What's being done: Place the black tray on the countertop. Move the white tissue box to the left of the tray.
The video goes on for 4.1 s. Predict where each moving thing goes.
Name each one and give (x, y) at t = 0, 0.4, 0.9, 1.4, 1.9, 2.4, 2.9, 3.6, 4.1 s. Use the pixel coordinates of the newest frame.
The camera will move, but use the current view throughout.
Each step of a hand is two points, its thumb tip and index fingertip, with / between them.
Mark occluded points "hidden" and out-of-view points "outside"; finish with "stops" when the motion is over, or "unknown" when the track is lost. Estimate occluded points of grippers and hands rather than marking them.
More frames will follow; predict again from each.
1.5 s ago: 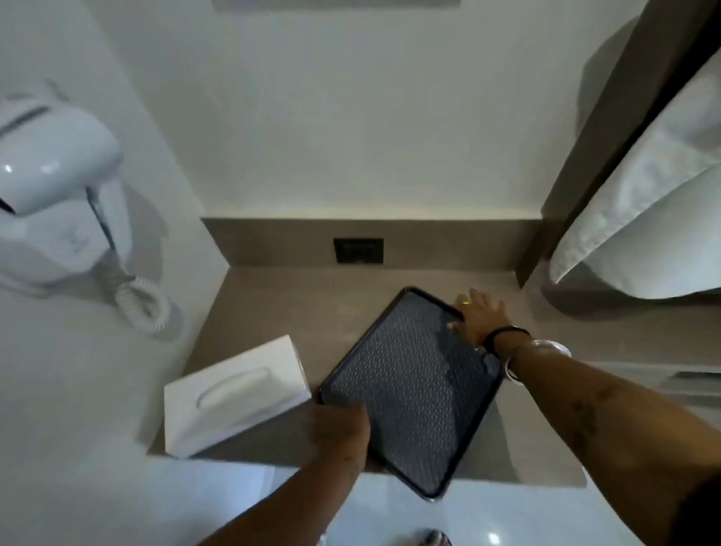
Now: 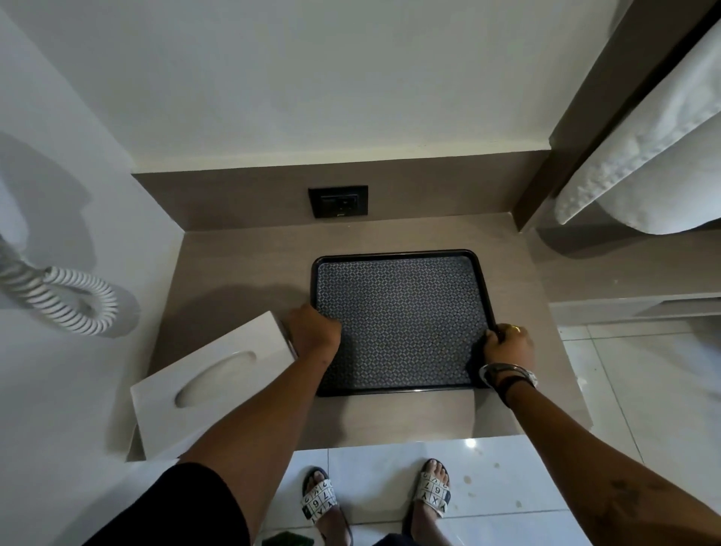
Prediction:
black rectangular tray: (401, 321) (402, 319) (400, 304) (393, 272) stops
white tissue box: (214, 383) (214, 383) (214, 383) (214, 383) (214, 383) (220, 379) (200, 314) (196, 282) (190, 275)
left hand: (330, 322)/(323, 325) (390, 394)/(361, 352) (386, 390)/(364, 349) (383, 348)/(358, 316) (342, 328)/(302, 288) (242, 424)/(219, 337) (238, 323)/(174, 282) (250, 286)/(198, 258) (241, 285)/(194, 259)
right hand: (491, 334)/(497, 333) (423, 384)/(443, 347) (409, 375)/(430, 337) (403, 329)/(423, 300) (354, 389)/(360, 350) (315, 419)/(319, 367) (310, 418)/(313, 366) (316, 417)/(315, 365) (315, 413)/(315, 366)

